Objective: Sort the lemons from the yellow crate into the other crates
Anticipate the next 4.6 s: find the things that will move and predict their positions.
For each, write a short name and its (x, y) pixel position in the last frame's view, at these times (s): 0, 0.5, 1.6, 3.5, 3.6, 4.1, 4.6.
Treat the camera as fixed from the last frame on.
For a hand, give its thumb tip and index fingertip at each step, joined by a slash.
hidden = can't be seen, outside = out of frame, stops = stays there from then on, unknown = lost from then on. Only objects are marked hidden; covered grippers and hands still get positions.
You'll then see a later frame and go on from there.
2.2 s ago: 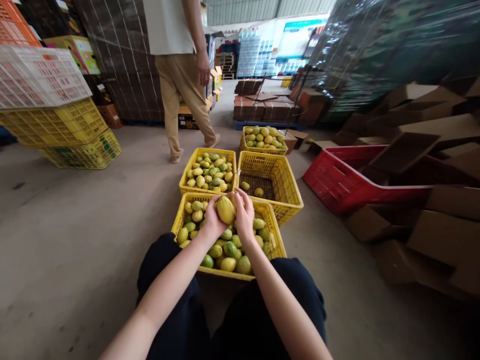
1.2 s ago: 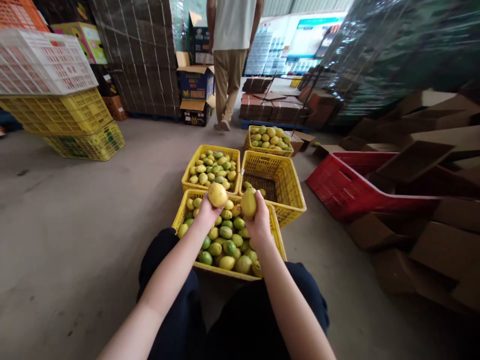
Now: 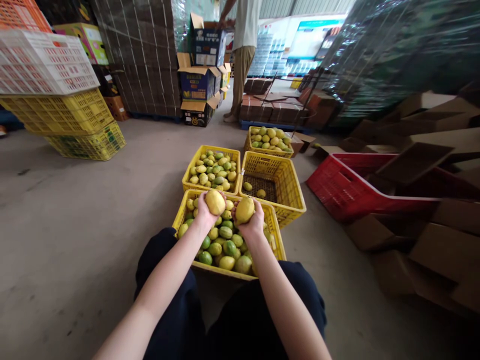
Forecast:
yellow lemon: (215, 202) (220, 208) (187, 188) hidden hidden hidden hidden
left hand: (209, 190)/(217, 187) (218, 191)/(223, 198) (180, 182)/(190, 180) (209, 203)/(208, 209) (208, 204)/(208, 209) (201, 216)/(198, 208) (195, 210)/(190, 205)

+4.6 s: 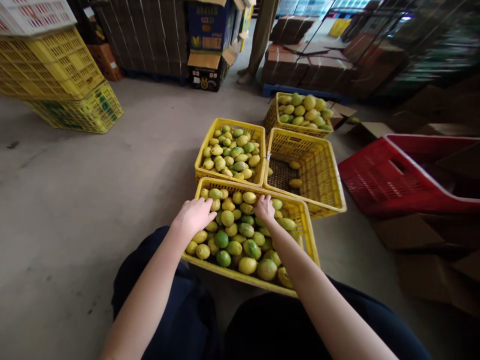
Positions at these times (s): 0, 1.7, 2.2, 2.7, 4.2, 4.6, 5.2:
large bumpy golden lemon: hidden (345, 201) (322, 246) (308, 226) (284, 241) (277, 236) (270, 230)
small yellow lemon: hidden hidden hidden hidden (256, 227) (252, 220) (251, 218)
left hand: (215, 215)/(210, 210) (220, 233)/(216, 224) unknown
right hand: (257, 208)/(258, 200) (371, 195)/(338, 195) (345, 231)/(329, 229) (319, 211)/(318, 213) (298, 227)/(281, 223) unknown

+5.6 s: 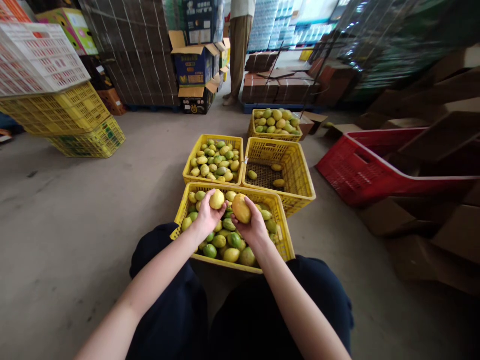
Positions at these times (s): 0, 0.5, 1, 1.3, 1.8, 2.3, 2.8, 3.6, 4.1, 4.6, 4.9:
large bumpy golden lemon: (241, 209) (242, 205) (239, 205) (236, 205) (239, 205) (241, 205) (244, 206) (250, 200) (248, 206) (250, 210) (247, 212)
right hand: (243, 197)/(241, 200) (248, 199)/(244, 199) (234, 202)/(234, 197) (224, 214)/(233, 198) (227, 212)/(237, 196) (230, 214)/(240, 197) (233, 211)/(242, 199) (258, 195)/(252, 191) (255, 196)/(247, 195) (258, 196)/(248, 198) (250, 200)/(244, 198)

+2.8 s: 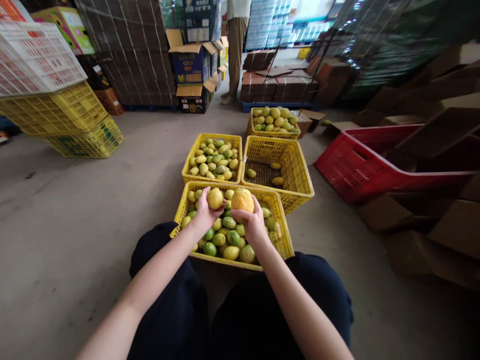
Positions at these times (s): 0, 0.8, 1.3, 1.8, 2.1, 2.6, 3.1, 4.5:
large bumpy golden lemon: (242, 203) (249, 197) (247, 203) (249, 207) (246, 209) (245, 205) (246, 204) (263, 195)
left hand: (210, 187)/(216, 187) (213, 184)/(221, 185) (211, 186)/(223, 186) (209, 185)/(222, 187) (214, 188)/(225, 188) (212, 188)/(224, 188) (211, 188)/(223, 189) (221, 222)/(219, 223)
right hand: (232, 209)/(241, 197) (257, 192)/(250, 189) (254, 193)/(245, 193) (257, 193)/(247, 195) (248, 198)/(243, 196) (246, 197)/(243, 192) (253, 194)/(243, 196) (254, 195)/(263, 193)

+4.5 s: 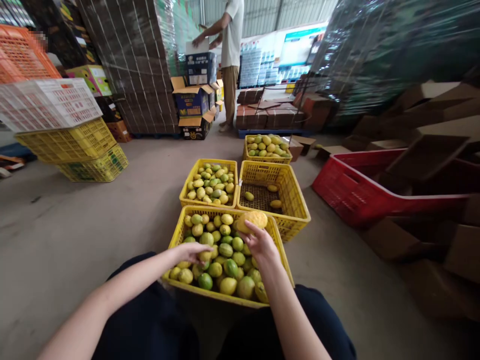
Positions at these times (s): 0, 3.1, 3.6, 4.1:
yellow-green lemon: hidden (268, 214) (260, 228) (255, 220)
left hand: (215, 248)/(213, 249) (206, 238)/(207, 236) unknown
right hand: (243, 220)/(253, 218) (268, 197)/(259, 203) (257, 214)/(257, 217) (252, 205)/(253, 207)

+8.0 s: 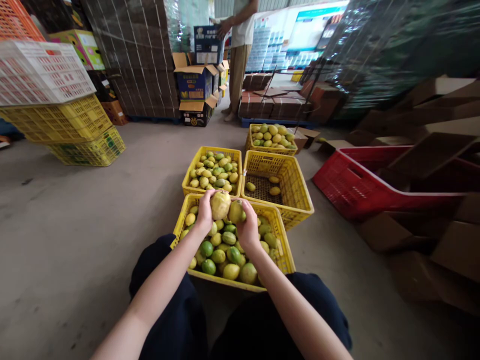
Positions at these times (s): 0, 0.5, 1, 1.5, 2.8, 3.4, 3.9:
yellow-green lemon: (236, 212) (238, 201) (225, 200) (214, 199) (222, 207) stops
large pale yellow lemon: (220, 204) (224, 207) (223, 212) (229, 216) (241, 215) stops
left hand: (213, 188)/(219, 192) (218, 198)/(224, 191) (218, 198)/(221, 199) (208, 191)/(216, 191) (215, 192)/(227, 203) stops
right hand: (242, 201)/(234, 201) (233, 199)/(237, 189) (213, 219)/(220, 197) (215, 222)/(226, 199) (252, 204)/(238, 204) (247, 217)/(237, 204) (246, 216)/(235, 204)

